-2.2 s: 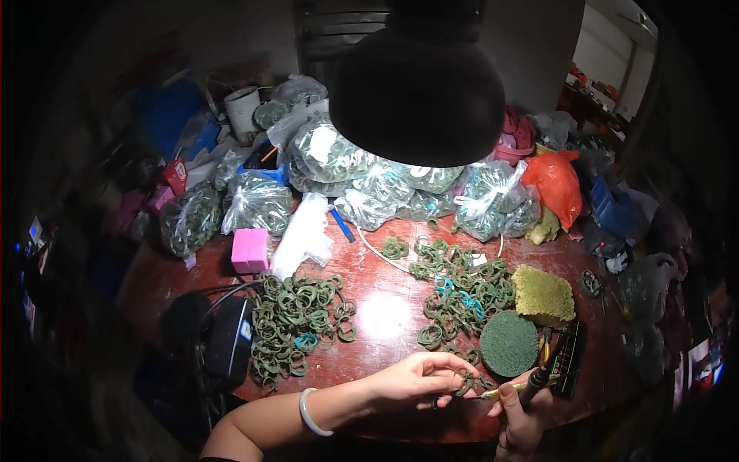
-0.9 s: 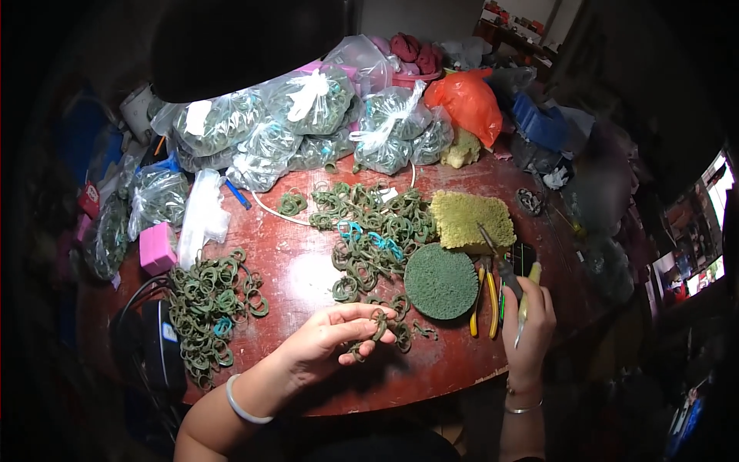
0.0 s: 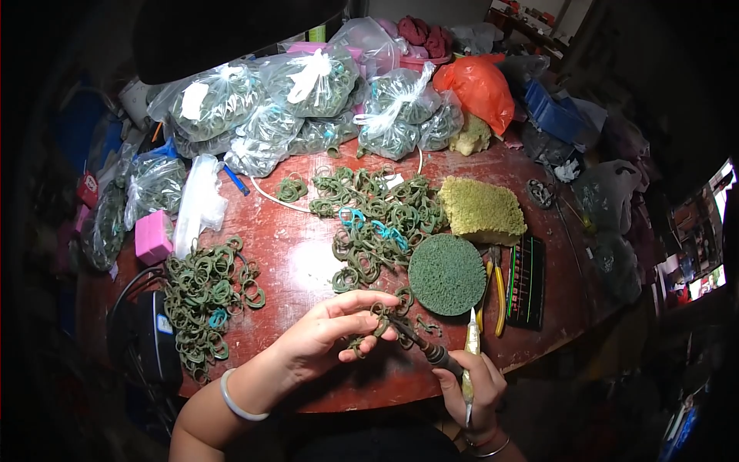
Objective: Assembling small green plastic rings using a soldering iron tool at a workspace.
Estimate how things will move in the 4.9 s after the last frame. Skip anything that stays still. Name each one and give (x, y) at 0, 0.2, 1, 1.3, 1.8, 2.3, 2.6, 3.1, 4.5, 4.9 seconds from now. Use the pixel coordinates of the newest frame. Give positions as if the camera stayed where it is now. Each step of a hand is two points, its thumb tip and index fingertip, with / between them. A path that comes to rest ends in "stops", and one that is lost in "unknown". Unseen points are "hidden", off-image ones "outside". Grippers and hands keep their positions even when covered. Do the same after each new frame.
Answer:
soldering iron: (435, 353) (432, 354) (431, 354) (435, 358) (500, 297) (502, 362) (478, 372) (457, 346) (526, 265) (448, 350)
yellow-handled craft knife: (471, 352) (468, 351) (467, 352) (470, 354) (525, 318) (487, 343) (452, 354) (466, 343) (548, 293) (482, 355)
handful of green plastic rings: (375, 322) (376, 322) (376, 323) (377, 322) (372, 324) (385, 332) (385, 336) (389, 337) (382, 332) (380, 326)
left hand: (374, 322)/(391, 301) (375, 323)/(393, 299) (376, 326)/(394, 301) (376, 326)/(394, 302) (364, 322)/(392, 300) (386, 338)/(401, 311) (389, 342)/(400, 320) (389, 347)/(399, 328) (392, 346)/(391, 324) (390, 343)/(393, 321)
right hand: (436, 369)/(452, 356) (434, 369)/(451, 356) (434, 370)/(448, 358) (435, 373)/(453, 357) (494, 319)/(512, 308) (461, 362)/(470, 335) (434, 364)/(434, 341) (434, 337)/(437, 316) (524, 289)/(539, 275) (450, 366)/(468, 348)

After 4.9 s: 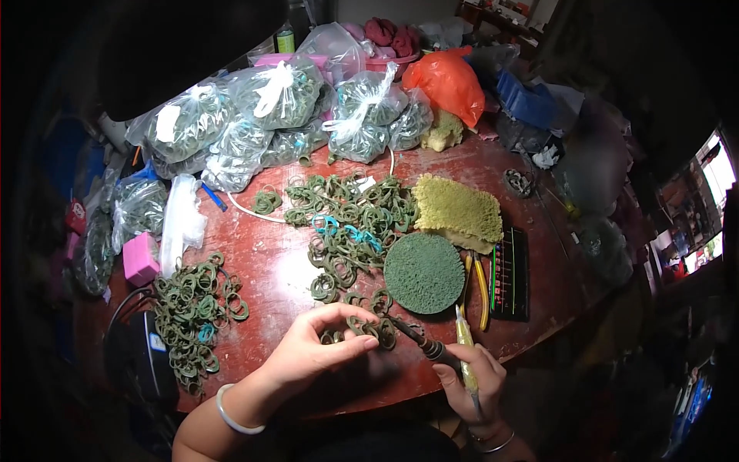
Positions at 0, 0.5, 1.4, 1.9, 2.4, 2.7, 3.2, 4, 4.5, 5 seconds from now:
soldering iron: (432, 348) (420, 353) (488, 279) (426, 354) (422, 353) (423, 353) (439, 347) (498, 364) (515, 356) (468, 362)
yellow-handled craft knife: (466, 351) (457, 353) (512, 301) (461, 353) (458, 353) (458, 353) (468, 349) (475, 355) (490, 368) (480, 366)
handful of green plastic rings: (360, 329) (356, 329) (359, 330) (357, 329) (358, 330) (332, 317) (285, 292) hidden hidden hidden
right hand: (436, 364)/(451, 345) (428, 368)/(441, 352) (489, 305)/(501, 289) (430, 369)/(444, 353) (428, 367)/(441, 352) (429, 367)/(442, 353) (436, 361)/(454, 348) (459, 371)/(461, 348) (491, 370)/(481, 360) (449, 384)/(437, 373)

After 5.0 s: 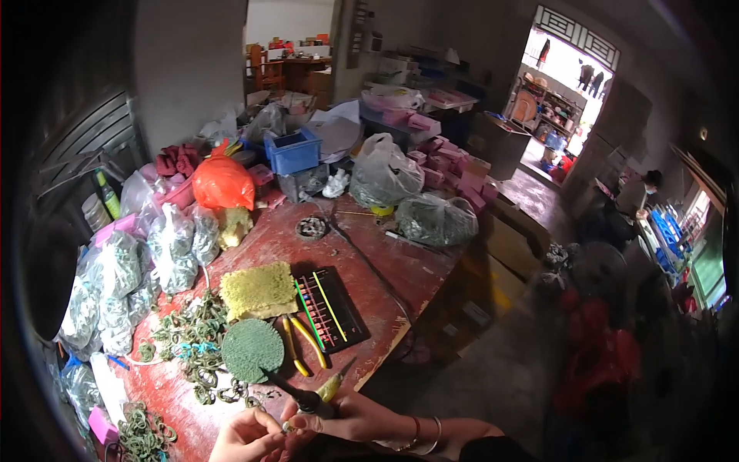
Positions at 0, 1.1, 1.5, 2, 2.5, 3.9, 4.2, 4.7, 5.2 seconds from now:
soldering iron: (306, 400) (344, 354) (342, 358) (327, 363) (331, 373) (327, 369) (335, 362) (328, 374) (326, 357)
yellow-handled craft knife: (320, 398) (330, 377) (326, 383) (314, 385) (320, 388) (314, 379) (325, 378) (320, 387) (314, 369)
small clump of green rings: (147, 351) (176, 325) hidden hidden hidden hidden hidden hidden hidden
green plastic ring: (158, 306) (158, 306) (158, 306) (185, 342) (238, 394) (226, 399) (223, 399) (217, 399) (212, 398)
green plastic ring: (174, 295) (174, 295) (174, 295) (174, 295) (174, 295) (174, 295) (174, 295) (173, 294) (218, 384)
left hand: (275, 430)/(271, 435) (161, 310)/(169, 310) (186, 347)/(192, 343) (156, 312)/(156, 310) (226, 397)/(230, 392) (237, 411)/(210, 367) (170, 368)/(175, 360) (176, 293)/(174, 302) (206, 389)/(206, 380)
right hand: (297, 422)/(289, 418) (320, 382)/(314, 379) (318, 387)/(311, 383) (308, 393)/(299, 388) (306, 398)/(301, 390) (301, 390)/(299, 381) (313, 389)/(309, 379) (311, 400)/(305, 391) (300, 382)/(296, 374)

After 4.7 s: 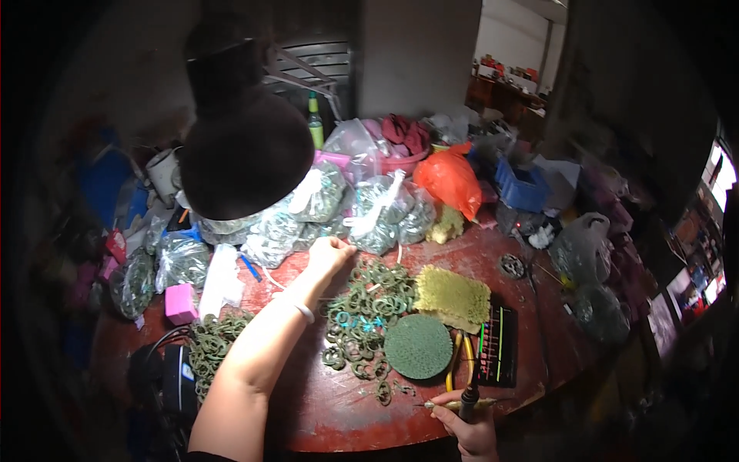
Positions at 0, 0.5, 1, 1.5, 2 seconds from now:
soldering iron: (469, 398) (489, 387) (443, 371) (485, 389) (503, 384)
yellow-handled craft knife: (454, 405) (472, 391) (456, 379) (462, 387) (477, 398)
green plastic ring: (350, 245) (375, 357) (379, 371) hidden hidden
left hand: (354, 245)/(347, 252) (362, 355)/(365, 346) (381, 384)/(388, 362) (302, 230)/(310, 235) (229, 160)/(239, 166)
right hand: (437, 411)/(438, 402) (450, 395)/(452, 386) (415, 380)/(418, 369) (458, 395)/(460, 386) (467, 402)/(467, 395)

